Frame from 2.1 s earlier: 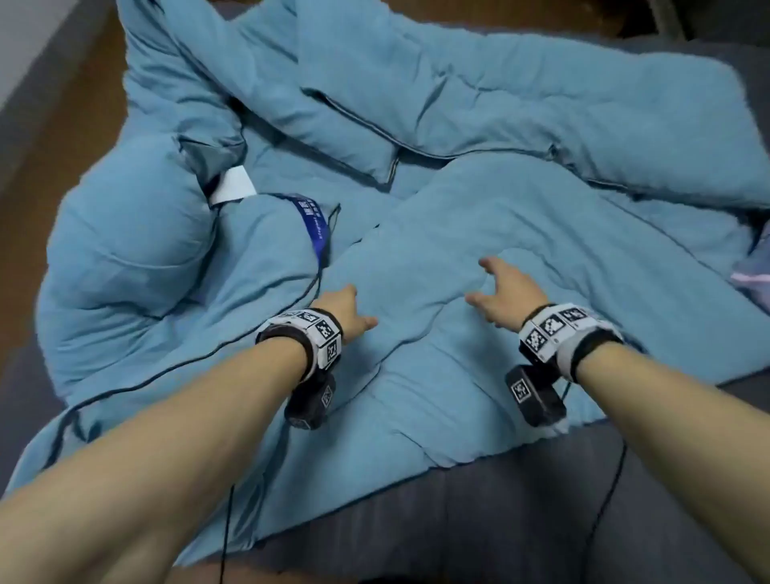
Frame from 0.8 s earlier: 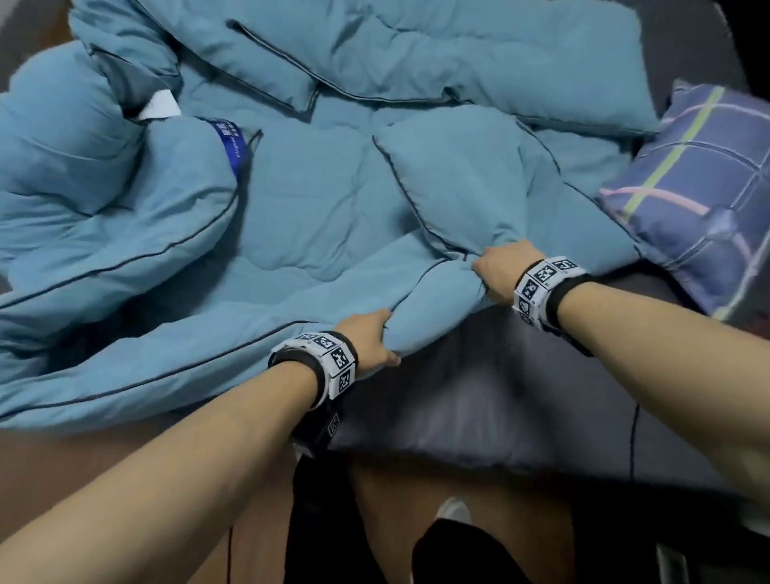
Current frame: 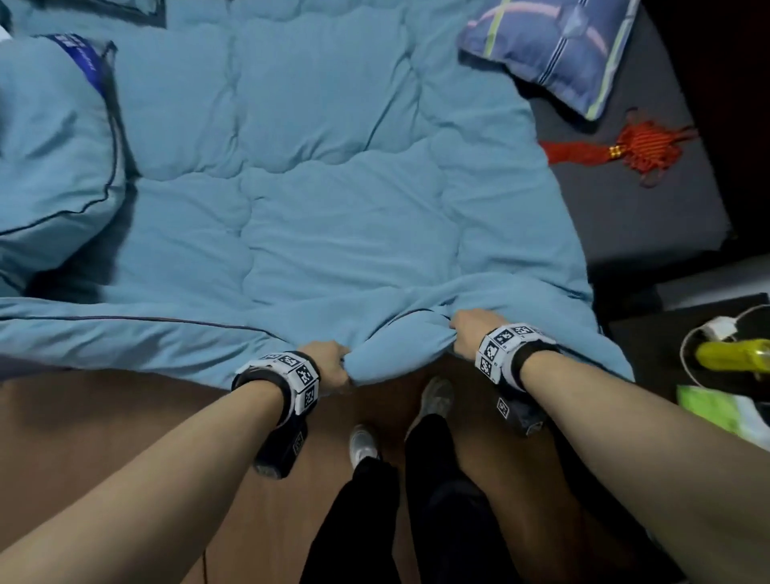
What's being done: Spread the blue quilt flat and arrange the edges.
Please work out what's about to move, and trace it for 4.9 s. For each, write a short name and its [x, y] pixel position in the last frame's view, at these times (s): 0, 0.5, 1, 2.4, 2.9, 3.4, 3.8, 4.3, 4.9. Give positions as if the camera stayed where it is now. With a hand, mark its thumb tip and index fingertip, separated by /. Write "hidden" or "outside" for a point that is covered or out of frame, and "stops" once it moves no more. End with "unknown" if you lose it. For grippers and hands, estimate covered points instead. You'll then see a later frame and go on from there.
light blue quilt: [301, 169] [285, 189] [285, 189] [187, 166] [68, 139] outside outside [54, 153] [124, 146]
left hand: [346, 384]/[349, 372] [355, 422]/[344, 410] [144, 329]/[121, 308] outside outside outside outside outside outside
right hand: [454, 342]/[457, 339] [461, 362]/[478, 359] [250, 304]/[264, 301] outside outside outside outside outside outside

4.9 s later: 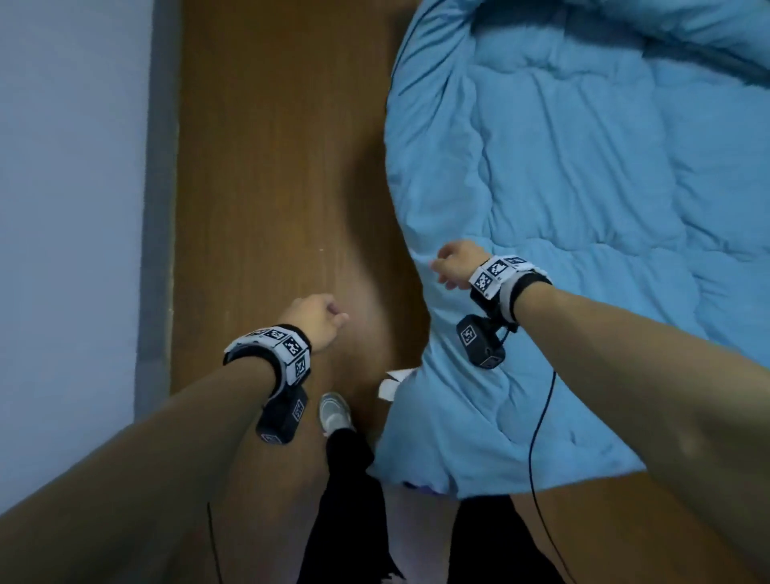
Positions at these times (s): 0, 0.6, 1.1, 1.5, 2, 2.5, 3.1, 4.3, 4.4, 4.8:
light blue quilt: [602, 217] [602, 217] outside outside outside outside outside outside outside outside
left hand: [345, 314]/[337, 317] [408, 81]/[399, 82] outside outside outside outside outside outside outside outside
right hand: [430, 262]/[436, 264] [507, 80]/[512, 94] outside outside outside outside outside outside outside outside

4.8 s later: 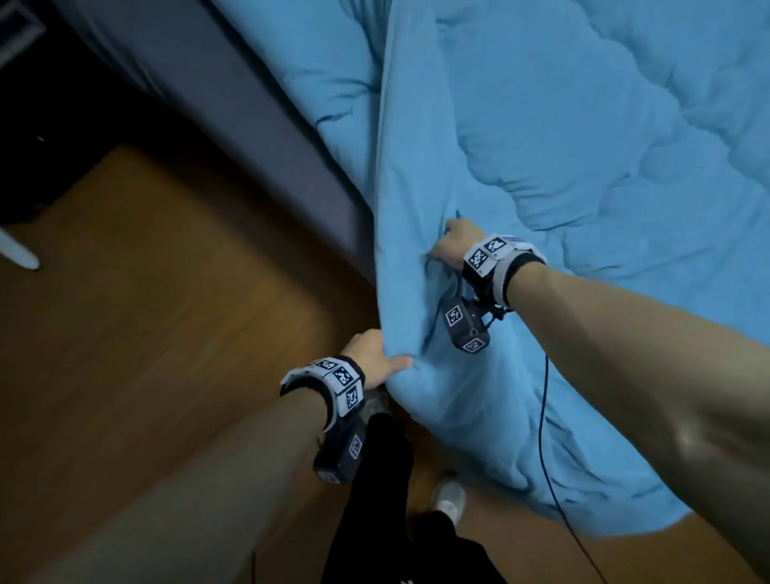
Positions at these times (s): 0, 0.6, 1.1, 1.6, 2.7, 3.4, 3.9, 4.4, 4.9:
light blue quilt: [565, 193] [487, 151] [481, 77] [429, 28] outside outside outside [247, 2] outside
left hand: [413, 362]/[402, 351] [238, 303]/[233, 305] [186, 81]/[185, 83] [231, 4]/[235, 1] outside/[9, 14] outside outside [54, 7]/outside [38, 8]/[35, 20]
right hand: [431, 251]/[438, 247] [307, 219]/[335, 240] [355, 59]/[396, 83] outside/[391, 32] [108, 8]/[134, 15] outside outside [134, 53]/[143, 71] [142, 53]/[138, 64]

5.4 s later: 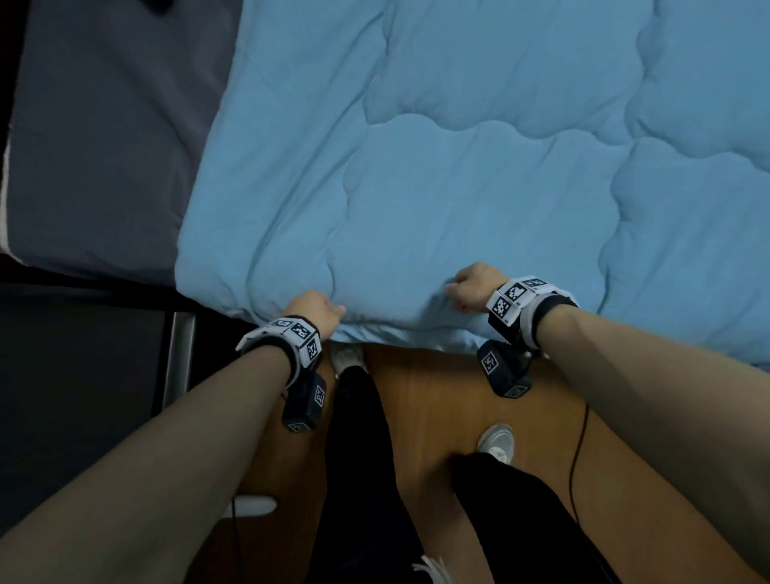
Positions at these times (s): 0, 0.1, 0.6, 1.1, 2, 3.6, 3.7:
light blue quilt: [493, 169] [493, 169] [450, 234] [419, 219] [563, 232] outside outside
left hand: [342, 307]/[329, 317] [363, 323]/[350, 328] [332, 321]/[318, 324] [295, 316]/[282, 309] [467, 360]/[449, 341] outside outside
right hand: [451, 290]/[451, 300] [477, 307]/[476, 310] [453, 331]/[468, 326] [399, 331]/[405, 311] [610, 364]/[625, 348] outside outside

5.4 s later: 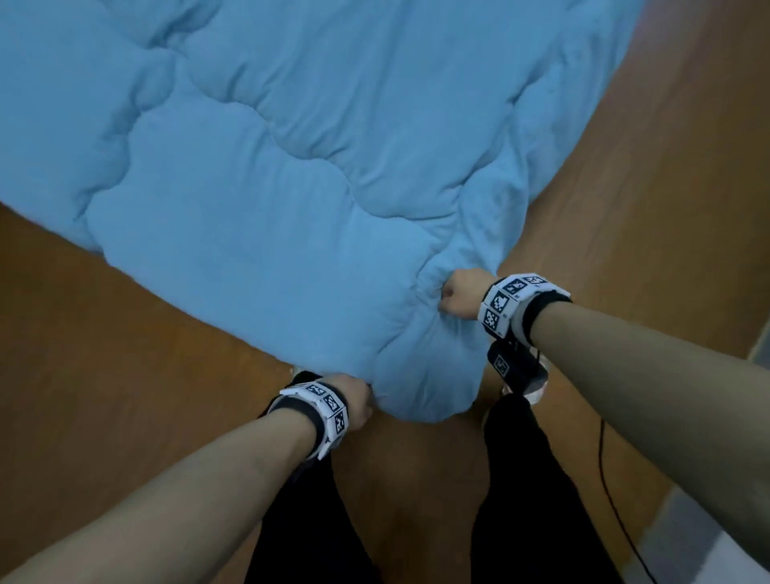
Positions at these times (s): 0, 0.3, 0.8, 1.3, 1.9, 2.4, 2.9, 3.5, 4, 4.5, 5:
light blue quilt: [325, 169] [362, 158] [367, 151] [453, 54] outside outside outside outside outside outside outside
left hand: [371, 403]/[359, 396] [444, 372]/[430, 351] [472, 321]/[445, 308] [542, 172]/[509, 169] [629, 37]/[598, 28] [605, 77]/[567, 75] outside outside outside outside outside
right hand: [442, 302]/[452, 306] [456, 284]/[448, 281] [502, 232]/[494, 219] [587, 75]/[583, 63] outside outside/[641, 0] outside outside outside outside outside

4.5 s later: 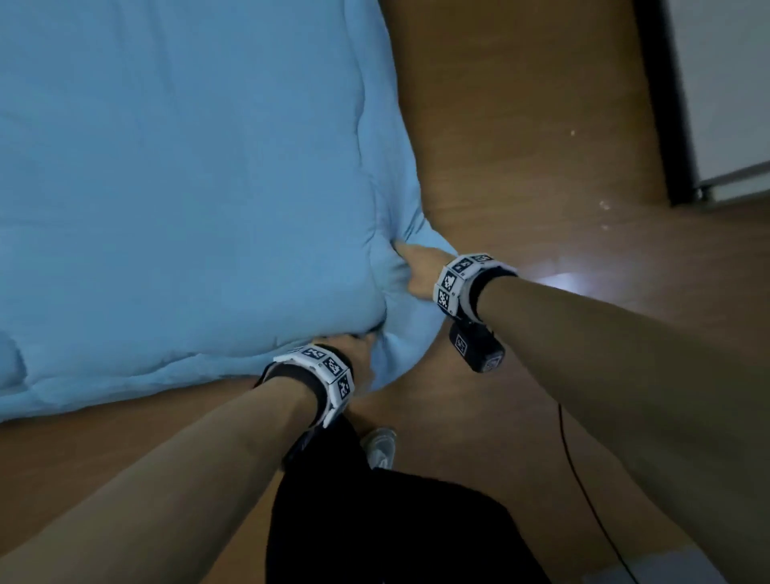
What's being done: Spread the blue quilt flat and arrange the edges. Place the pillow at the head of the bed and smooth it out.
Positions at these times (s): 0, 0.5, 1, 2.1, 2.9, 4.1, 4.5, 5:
light blue quilt: [199, 193] [191, 146] [201, 118] outside outside outside outside outside
left hand: [373, 362]/[370, 329] [438, 262]/[398, 253] [418, 176]/[385, 178] outside outside outside outside outside
right hand: [414, 279]/[396, 257] [425, 179]/[413, 176] [385, 103]/[379, 115] outside outside outside outside outside

